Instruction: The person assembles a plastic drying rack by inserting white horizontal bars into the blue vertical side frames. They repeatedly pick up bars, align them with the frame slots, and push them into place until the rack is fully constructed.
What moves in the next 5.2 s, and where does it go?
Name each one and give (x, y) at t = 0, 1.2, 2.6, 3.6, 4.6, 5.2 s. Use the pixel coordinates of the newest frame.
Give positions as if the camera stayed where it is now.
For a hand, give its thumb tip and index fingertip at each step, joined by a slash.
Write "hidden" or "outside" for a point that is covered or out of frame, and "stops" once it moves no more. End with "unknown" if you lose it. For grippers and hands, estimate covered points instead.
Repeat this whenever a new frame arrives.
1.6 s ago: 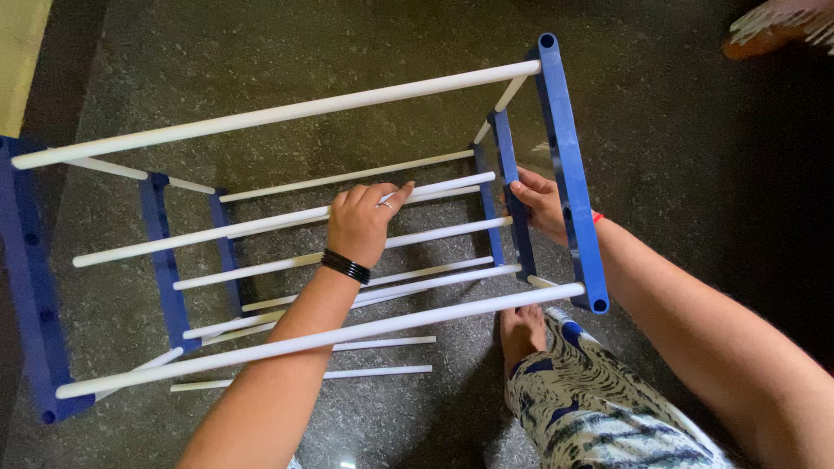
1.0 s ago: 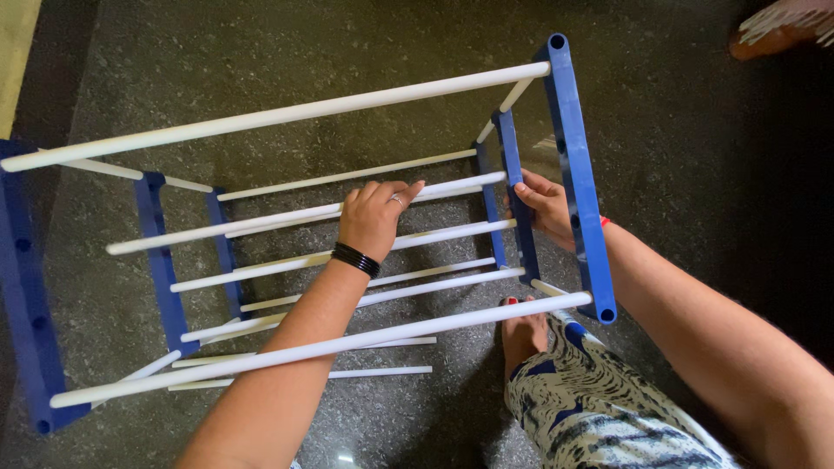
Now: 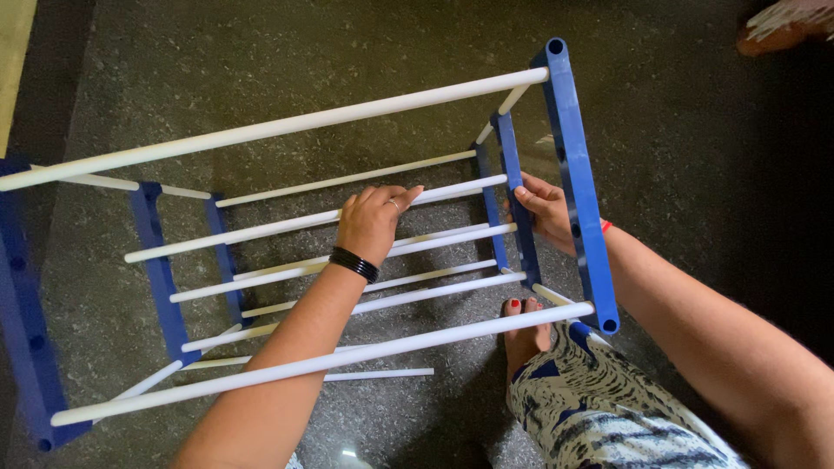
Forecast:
blue and white plastic rack: (328, 248) (393, 248) (408, 251) stops
white plastic bar: (317, 218) (370, 219) (406, 220) (406, 190) (426, 194) (420, 216)
left hand: (395, 206)/(420, 190) (217, 450)/(227, 440) (230, 260)/(202, 237) stops
right hand: (519, 191)/(507, 174) (446, 389)/(424, 373) (254, 257)/(218, 250) (239, 211)/(205, 195) (271, 217)/(250, 206) (273, 254)/(248, 244)

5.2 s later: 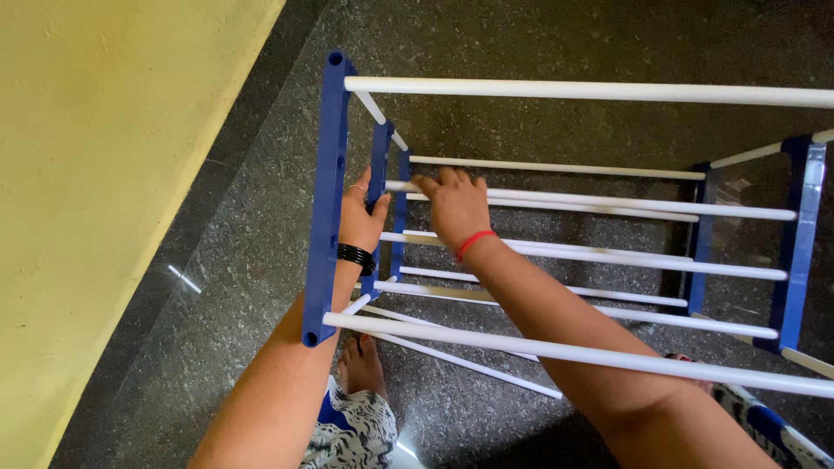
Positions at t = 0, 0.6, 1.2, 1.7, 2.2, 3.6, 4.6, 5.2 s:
blue and white plastic rack: (580, 234) (577, 237) (577, 238) (574, 235) (574, 237) (572, 222) (549, 191) (549, 191)
white plastic bar: (589, 201) (589, 185) (585, 189) (587, 178) (585, 182) (582, 192) (570, 196) (570, 196)
white plastic bar: (456, 331) (456, 331) (456, 331) (456, 331) (456, 331) (456, 331) (421, 300) (468, 323)
left hand: (385, 194)/(368, 164) (383, 194)/(364, 166) (379, 197)/(362, 168) (379, 198)/(361, 169) (378, 197)/(361, 170) (379, 202)/(359, 170) (320, 311)/(318, 296) (316, 323)/(312, 307)
right hand: (439, 197)/(416, 181) (443, 163)/(422, 145) (441, 171)/(416, 152) (441, 157)/(418, 137) (441, 162)/(418, 141) (430, 197)/(407, 181) (514, 332)/(506, 317) (556, 334)/(541, 317)

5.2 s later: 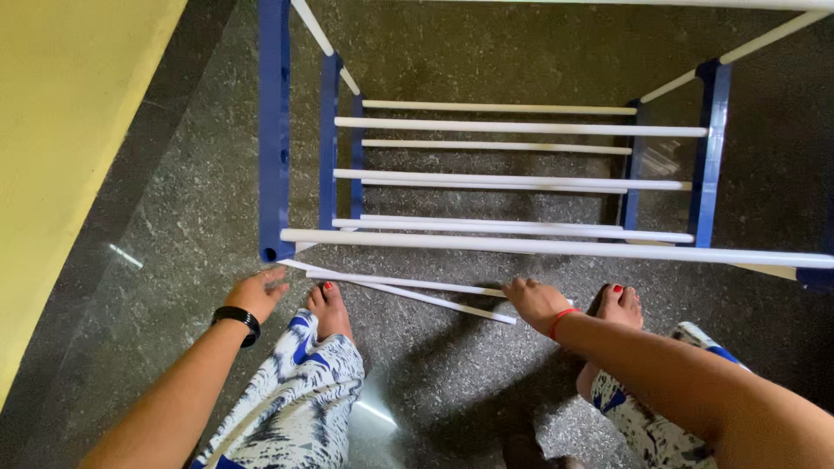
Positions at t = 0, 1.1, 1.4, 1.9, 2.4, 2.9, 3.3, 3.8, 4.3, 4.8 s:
blue and white plastic rack: (521, 156) (521, 156) (521, 156) (537, 97) (558, 92) (654, 71) (561, 35) (545, 60) (555, 69) (566, 69)
white plastic bar: (437, 285) (593, 350) (742, 348) outside outside outside outside outside outside outside
left hand: (283, 287)/(279, 271) (253, 266)/(239, 247) (217, 239)/(209, 205) (326, 161)/(256, 147) (367, 148)/(301, 127) (387, 160)/(344, 125) (482, 196)/(454, 158) (537, 262)/(551, 236) (422, 180)/(371, 175) (510, 288)/(428, 235)
right hand: (521, 300)/(507, 285) (639, 364)/(627, 328) (778, 369)/(786, 345) outside outside outside (794, 159)/(799, 144) (802, 169)/(782, 159) (699, 202)/(654, 190) outside

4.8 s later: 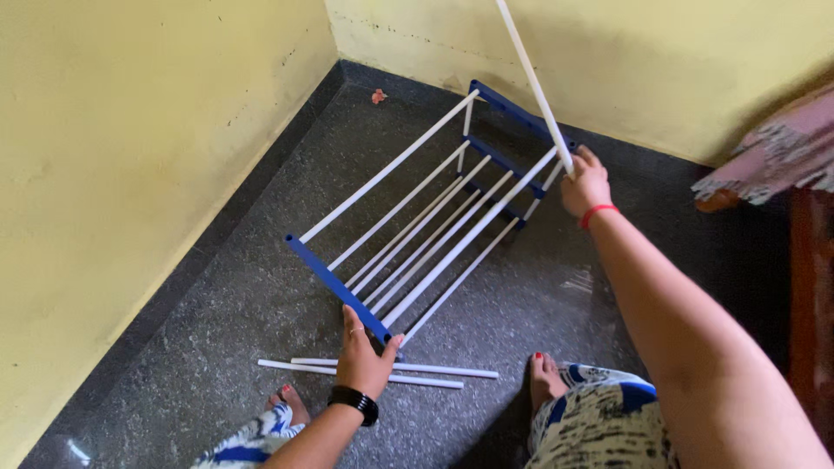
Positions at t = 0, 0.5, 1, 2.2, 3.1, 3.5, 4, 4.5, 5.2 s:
blue and white plastic rack: (430, 219) (417, 209) (433, 252) (443, 270) (383, 261) stops
white plastic bar: (537, 86) (506, 138) (514, 371) (452, 320) (406, 311) (389, 313) stops
left hand: (398, 338)/(344, 309) (302, 292)/(274, 262) (304, 307)/(282, 305) (307, 334)/(300, 329) (373, 318)/(380, 317) (372, 315)/(372, 313) (367, 316)/(365, 312) (387, 316)/(386, 316) (381, 317)/(375, 314)
right hand: (568, 181)/(564, 154) (565, 210)/(557, 189) (568, 388)/(568, 369) (480, 332)/(474, 313) (450, 328)/(438, 307) (503, 318)/(516, 296) (499, 335)/(501, 321) (501, 338)/(503, 331) (504, 330)/(516, 296)

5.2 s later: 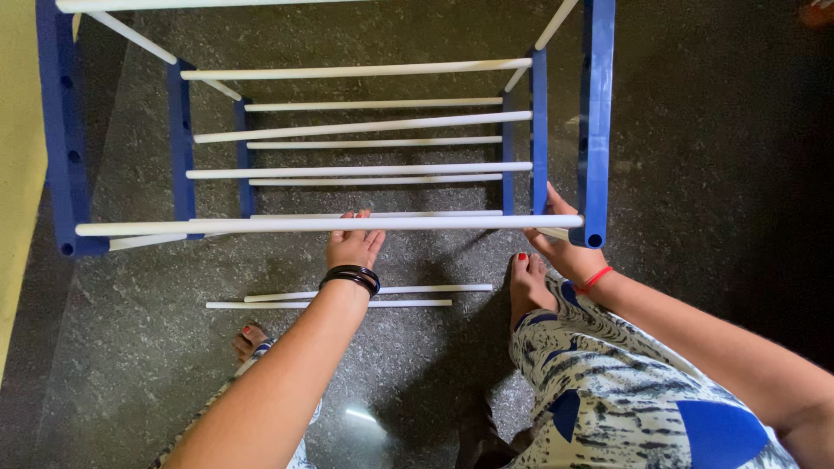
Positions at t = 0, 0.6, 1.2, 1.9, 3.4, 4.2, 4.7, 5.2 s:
blue and white plastic rack: (345, 138) (344, 140) (409, 149) (432, 146) (451, 183) (453, 198) (448, 198) (446, 207)
white plastic bar: (362, 220) (362, 217) hidden hidden (379, 232) stops
white plastic bar: (362, 126) (362, 126) (362, 126) (362, 126) (343, 126) (356, 126) (367, 126) (367, 127)
left hand: (360, 220)/(353, 214) (363, 215)/(355, 212) (299, 270)/(261, 283) (280, 277)/(262, 265) (248, 182)/(252, 178) (252, 198)/(243, 194) stops
right hand: (525, 232)/(544, 182) (525, 224)/(540, 180) (575, 220)/(572, 180) (580, 220)/(587, 196) (512, 155)/(502, 119) (513, 157)/(508, 143) (500, 156)/(502, 140) (494, 159)/(495, 145)

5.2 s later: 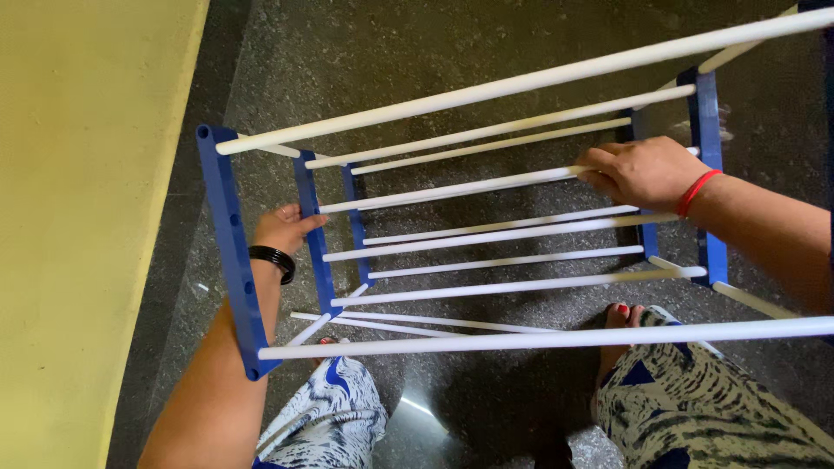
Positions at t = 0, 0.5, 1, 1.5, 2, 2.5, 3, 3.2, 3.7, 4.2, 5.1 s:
blue and white plastic rack: (506, 215) (506, 212) (506, 216) (506, 219) (499, 223) (497, 226) (519, 237) stops
white plastic bar: (508, 181) (510, 177) (509, 181) (508, 191) (504, 188) (507, 192) (523, 202) (524, 194) (521, 201) (532, 201) (528, 197)
left hand: (324, 220)/(316, 211) (323, 215)/(320, 214) (319, 220)/(315, 212) (320, 218)/(312, 222) (319, 227)/(311, 231) (319, 221)/(302, 216) (325, 226)/(318, 215) stops
right hand: (585, 179)/(583, 162) (584, 177)/(584, 161) (585, 178)/(585, 160) (581, 189)/(581, 171) (578, 189)/(584, 173) (565, 195)/(560, 178) (568, 218)/(527, 190) (555, 208)/(531, 182) (567, 215)/(528, 189) (568, 213)/(532, 188) (559, 211)/(534, 186)

